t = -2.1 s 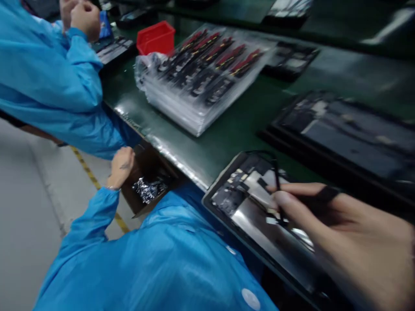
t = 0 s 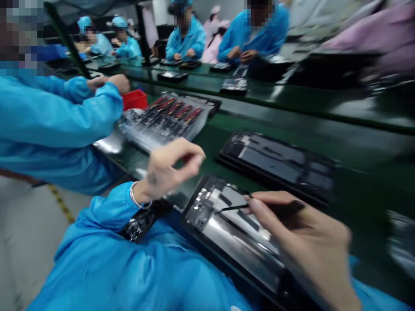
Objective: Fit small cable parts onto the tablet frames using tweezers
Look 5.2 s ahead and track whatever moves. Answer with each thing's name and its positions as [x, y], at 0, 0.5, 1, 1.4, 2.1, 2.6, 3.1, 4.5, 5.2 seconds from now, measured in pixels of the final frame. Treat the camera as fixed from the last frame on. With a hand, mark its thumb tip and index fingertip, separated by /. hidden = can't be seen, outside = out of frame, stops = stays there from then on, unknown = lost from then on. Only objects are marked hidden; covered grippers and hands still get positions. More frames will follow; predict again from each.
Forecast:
black tweezers: [289, 209] [286, 206] [283, 203] [325, 188] [314, 216] [321, 240] [321, 240] [324, 237] [318, 240]
thin black flex cable: [235, 207] [232, 207] [229, 207] [288, 180] [273, 189] [279, 206] [283, 205] [290, 207] [285, 207]
left hand: [192, 156]/[194, 159] [138, 183]/[141, 181] [148, 187]/[154, 183] [267, 185]/[244, 188] [243, 186]/[227, 187] [240, 191]/[231, 192] [244, 206]/[255, 204] [246, 206]/[263, 205] [239, 204]/[259, 206]

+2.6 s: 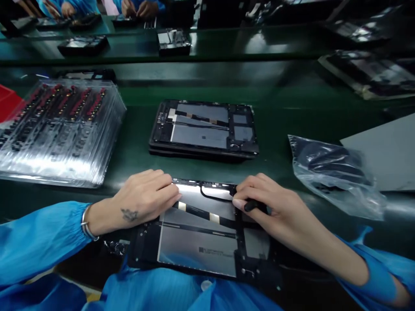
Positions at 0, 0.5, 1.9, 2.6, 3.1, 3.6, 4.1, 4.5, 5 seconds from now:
black tweezers: [254, 206] [254, 204] [256, 199] [253, 202] [249, 202] [246, 200] outside [301, 299] [220, 286]
black tablet frame: [201, 232] [201, 232] [201, 232] [201, 232] [201, 232] [201, 232] [201, 232] [195, 215] [200, 215]
thin black flex cable: [214, 196] [216, 195] [223, 194] [220, 193] [219, 192] [221, 193] [236, 212] stops
left hand: [178, 193]/[173, 195] [189, 204]/[199, 193] [191, 203]/[206, 189] [186, 201]/[203, 191] [188, 200]/[204, 193] [197, 195]/[211, 192] [206, 193]/[224, 190] [206, 176]/[202, 179] [218, 172]/[209, 171]
right hand: [240, 198]/[240, 209] [239, 196]/[241, 207] [241, 195]/[240, 203] [239, 195]/[242, 203] [239, 195]/[241, 202] [239, 196]/[240, 202] [354, 253]/[259, 218] unknown

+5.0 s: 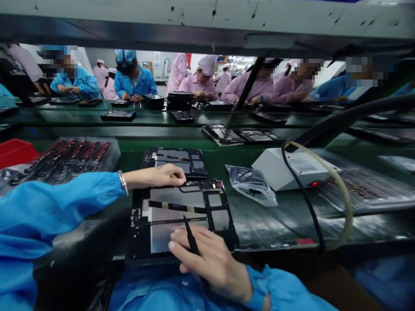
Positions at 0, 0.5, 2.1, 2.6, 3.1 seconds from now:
black tweezers: [193, 244] [300, 232] [217, 235] [192, 246] [191, 255]
black tablet frame: [182, 220] [277, 168] [177, 225] [185, 225] [180, 228]
left hand: [186, 183]/[183, 186] [190, 168]/[186, 177] [178, 191]/[174, 183] [137, 195]/[141, 192] [146, 213]/[145, 197]
right hand: [185, 261]/[170, 245] [242, 211]/[236, 193] [204, 250]/[185, 233] [195, 251]/[173, 242] [183, 263]/[168, 252]

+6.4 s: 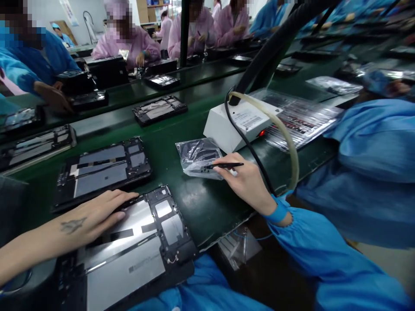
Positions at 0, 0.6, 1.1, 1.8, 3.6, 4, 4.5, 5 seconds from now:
black tweezers: [225, 165] [212, 166] [206, 167] [203, 167] [206, 218] [125, 201] [127, 203] [125, 205]
right hand: [214, 167]/[213, 164] [201, 168]/[199, 165] [197, 168]/[195, 165] [194, 167]/[191, 166] [214, 240]/[203, 218] [115, 208]/[122, 207] [118, 211]/[121, 212] [117, 213]/[120, 214]

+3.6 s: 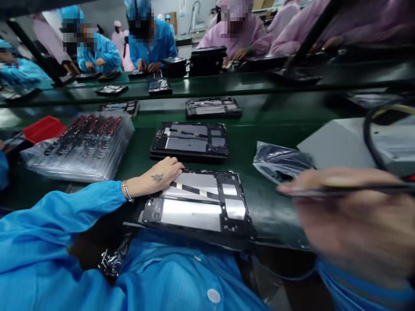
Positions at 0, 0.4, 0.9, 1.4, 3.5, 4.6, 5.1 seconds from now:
black tweezers: [344, 189] [208, 162] [208, 164] [207, 164] hidden [187, 167] [178, 189]
thin black flex cable: hidden hidden hidden hidden [98, 107] [168, 156] [158, 183]
left hand: [180, 171]/[181, 172] [166, 183]/[177, 182] [164, 185]/[177, 185] [165, 185]/[177, 185] [95, 112]/[99, 112] [162, 159]/[161, 165] [78, 192]/[81, 200]
right hand: [356, 205]/[329, 192] [198, 162]/[199, 166] [197, 167]/[196, 169] [197, 167]/[197, 169] unknown

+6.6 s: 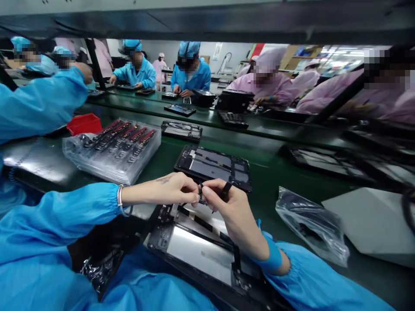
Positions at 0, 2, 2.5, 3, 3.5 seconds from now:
black tweezers: [225, 190] hidden [242, 196] [233, 193] [245, 230]
thin black flex cable: [200, 191] hidden [207, 200] [208, 180] [216, 216]
left hand: [199, 199]/[193, 206] [93, 219]/[98, 217] [200, 202]/[189, 199] [206, 177]/[205, 179] [190, 193]/[193, 191]

